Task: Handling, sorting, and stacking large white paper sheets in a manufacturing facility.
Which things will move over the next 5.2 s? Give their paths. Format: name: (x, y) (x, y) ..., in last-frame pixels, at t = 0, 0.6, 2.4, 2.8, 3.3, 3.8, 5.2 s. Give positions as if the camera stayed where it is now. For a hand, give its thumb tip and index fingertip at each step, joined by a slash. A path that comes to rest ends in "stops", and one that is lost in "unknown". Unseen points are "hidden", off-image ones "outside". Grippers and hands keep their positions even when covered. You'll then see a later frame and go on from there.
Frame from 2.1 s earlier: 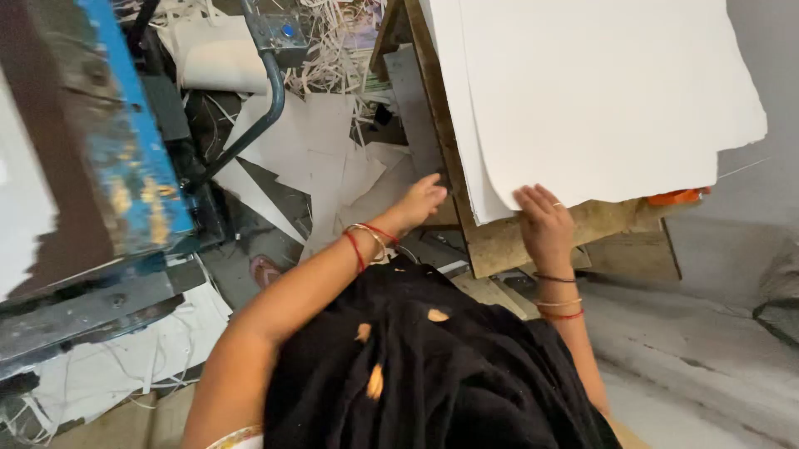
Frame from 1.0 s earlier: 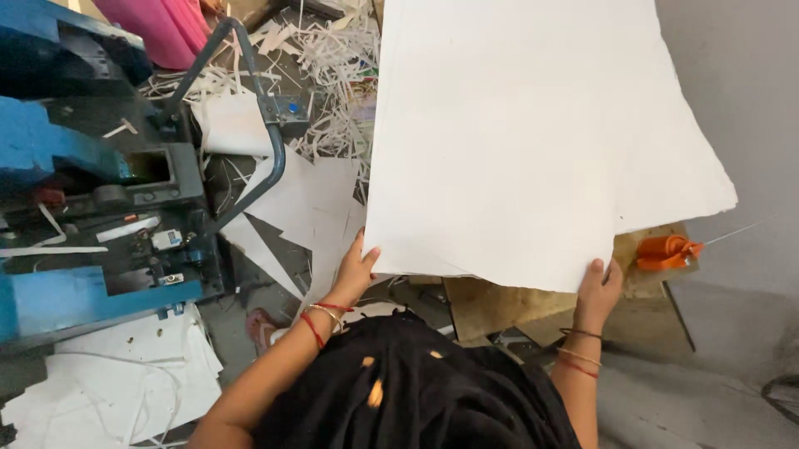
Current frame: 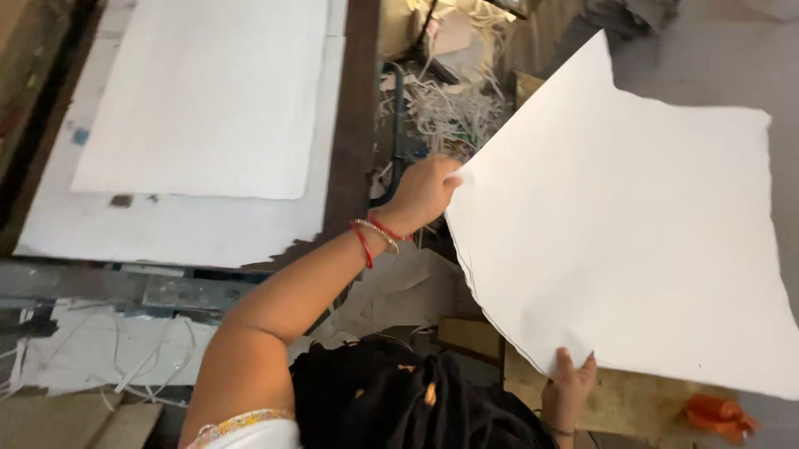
large white paper sheet: (549, 212) (310, 47) hidden hidden hidden hidden hidden
large white paper sheet: (693, 243) (693, 243) (674, 216) (681, 227) (682, 230) (679, 221) (257, 60)
left hand: (458, 181)/(457, 170) (192, 119)/(179, 113) (263, 98)/(261, 83) (510, 244)/(518, 236) (578, 320)/(572, 310) (568, 317)/(584, 310) (175, 161)/(166, 156)
right hand: (562, 346)/(570, 339) (397, 154)/(415, 133) (572, 282)/(608, 274) (575, 275)/(600, 270) (581, 285)/(594, 283) (612, 285)/(601, 288) (361, 150)/(369, 131)

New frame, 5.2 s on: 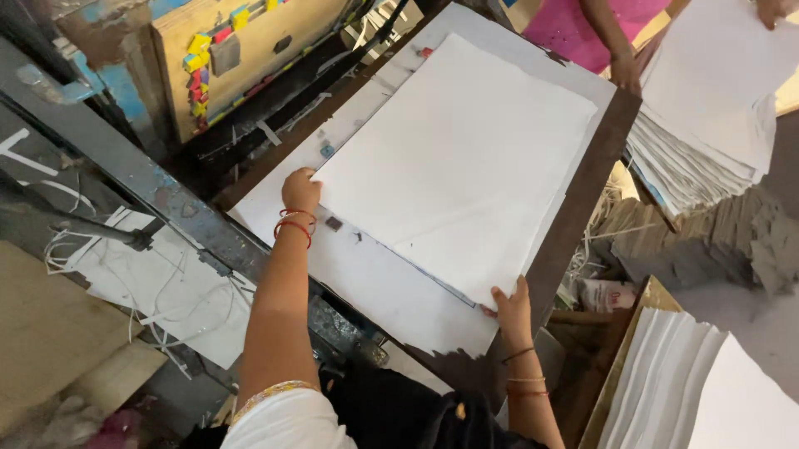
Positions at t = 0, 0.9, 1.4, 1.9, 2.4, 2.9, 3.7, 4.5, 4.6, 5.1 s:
large white paper sheet: (459, 168) (443, 162) (443, 162) (443, 162) (443, 162) (443, 162) hidden hidden hidden hidden
large white paper sheet: (753, 405) (753, 405) outside outside outside outside (688, 389) (464, 163) (459, 168) (439, 159)
left hand: (321, 183)/(315, 174) (286, 163)/(263, 145) unknown
right hand: (496, 286)/(508, 271) outside outside outside outside outside outside (492, 295)/(511, 278) (492, 313)/(504, 296) (565, 401)/(565, 385)

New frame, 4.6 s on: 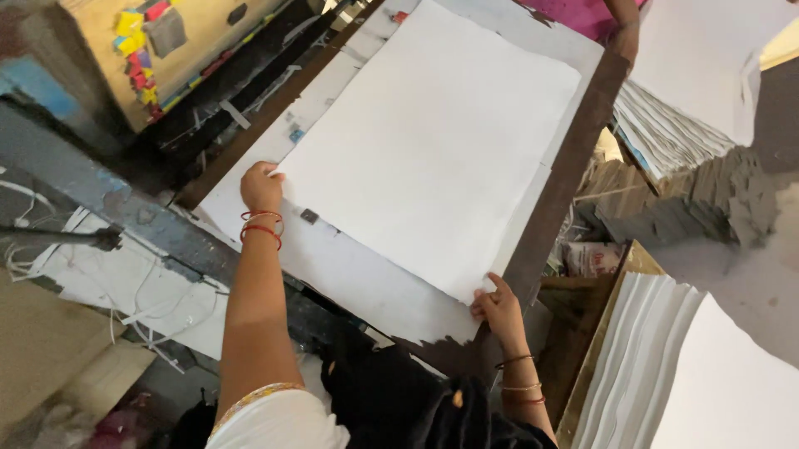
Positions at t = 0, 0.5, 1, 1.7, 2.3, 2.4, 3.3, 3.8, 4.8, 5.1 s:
large white paper sheet: (434, 147) (413, 139) hidden hidden hidden hidden hidden hidden hidden hidden
large white paper sheet: (737, 384) (737, 384) (737, 384) outside outside outside (666, 309) (491, 140) (424, 122) hidden
left hand: (279, 178)/(271, 169) (248, 192)/(216, 165) unknown
right hand: (477, 293)/(488, 275) (552, 372)/(552, 356) outside outside outside outside (617, 426)/(619, 411) (546, 244)/(559, 233) outside outside

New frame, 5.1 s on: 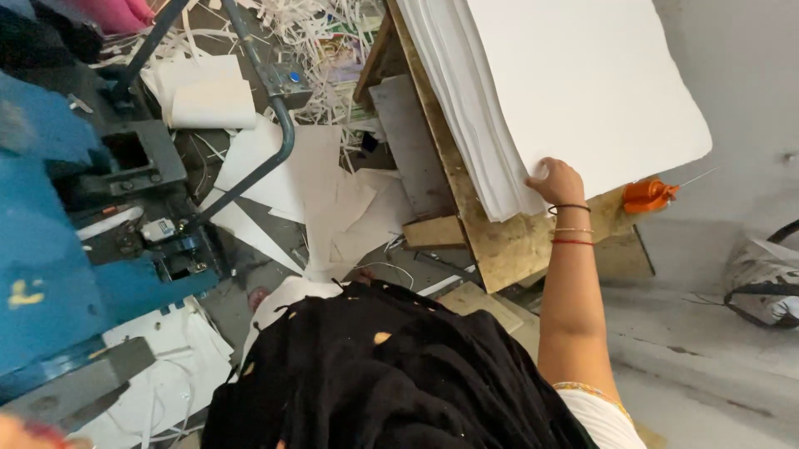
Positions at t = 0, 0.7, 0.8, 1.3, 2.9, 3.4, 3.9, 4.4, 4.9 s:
large white paper sheet: (584, 77) (649, 103) (655, 107) (622, 99) (17, 139) outside stops
large white paper sheet: hidden hidden hidden hidden (276, 117) (276, 117) (579, 75) (657, 100) (719, 103)
left hand: (34, 266)/(11, 257) (515, 209)/(517, 201) (538, 217)/(536, 209) (481, 209)/(485, 204) (51, 293)/(50, 302) outside unknown
right hand: (525, 181)/(545, 164) (546, 181)/(553, 176) (547, 185)/(554, 179) (666, 224)/(669, 221) (266, 171)/(264, 130) (375, 136)/(374, 124) (519, 193)/(536, 176) (525, 178)/(529, 168) (527, 182)/(530, 177)

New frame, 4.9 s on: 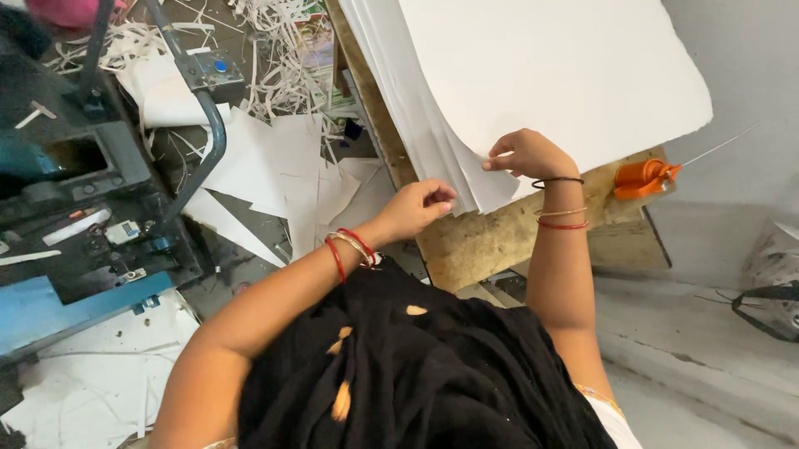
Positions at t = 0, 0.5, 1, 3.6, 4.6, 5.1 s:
large white paper sheet: (552, 69) (552, 69) (380, 124) hidden hidden outside
large white paper sheet: hidden hidden (625, 40) (527, 54) (523, 52) (446, 66)
left hand: (449, 206)/(453, 197) (487, 195)/(493, 187) (289, 194)/(287, 180) (84, 137)/(42, 109) (477, 171)/(469, 171) (319, 202)/(322, 198)
right hand: (485, 167)/(494, 161) (532, 159)/(519, 164) (520, 239)/(525, 226) (462, 152)/(474, 129) (452, 154)/(467, 155) (560, 220)/(570, 215)

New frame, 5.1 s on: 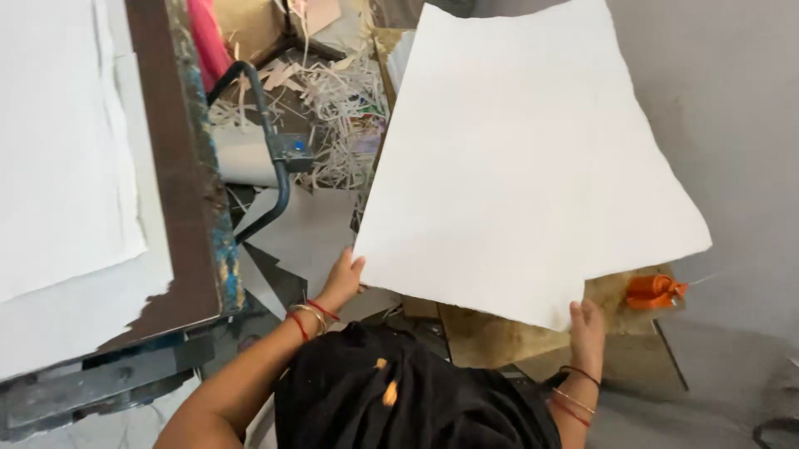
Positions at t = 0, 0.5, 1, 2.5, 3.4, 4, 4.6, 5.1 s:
large white paper sheet: (493, 162) (285, 148) outside hidden hidden outside outside hidden
large white paper sheet: (643, 193) (643, 193) (643, 193) (524, 152) (528, 166) (502, 136) (457, 168) (94, 33)
left hand: (366, 257)/(367, 255) (198, 196)/(200, 183) outside outside (447, 267)/(452, 252) (424, 246)/(431, 236) (324, 216)/(325, 209) outside
right hand: (583, 305)/(592, 302) (471, 258)/(472, 241) (232, 168)/(236, 160) (453, 232)/(469, 211) (458, 235)/(466, 228) (556, 264)/(546, 258) (527, 301)/(529, 292) (298, 164)/(300, 156)

